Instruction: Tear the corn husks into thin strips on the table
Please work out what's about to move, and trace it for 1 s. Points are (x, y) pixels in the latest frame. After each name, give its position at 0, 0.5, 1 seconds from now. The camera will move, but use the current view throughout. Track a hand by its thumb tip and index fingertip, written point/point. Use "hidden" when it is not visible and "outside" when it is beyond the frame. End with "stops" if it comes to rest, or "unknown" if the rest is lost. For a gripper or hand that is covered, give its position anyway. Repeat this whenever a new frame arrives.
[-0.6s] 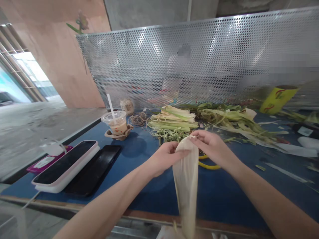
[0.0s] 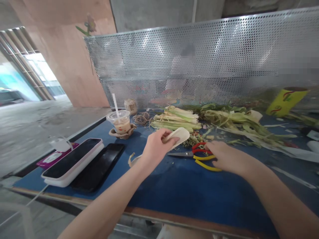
pale corn husk: (175, 137) (176, 137) (169, 128)
scissors with red and yellow handles: (199, 156) (200, 147) (219, 139)
left hand: (177, 139)/(173, 138) (176, 138)/(173, 138) (169, 129)/(166, 128)
right hand: (218, 159)/(209, 156) (217, 147)/(210, 140) (209, 142)/(209, 137)

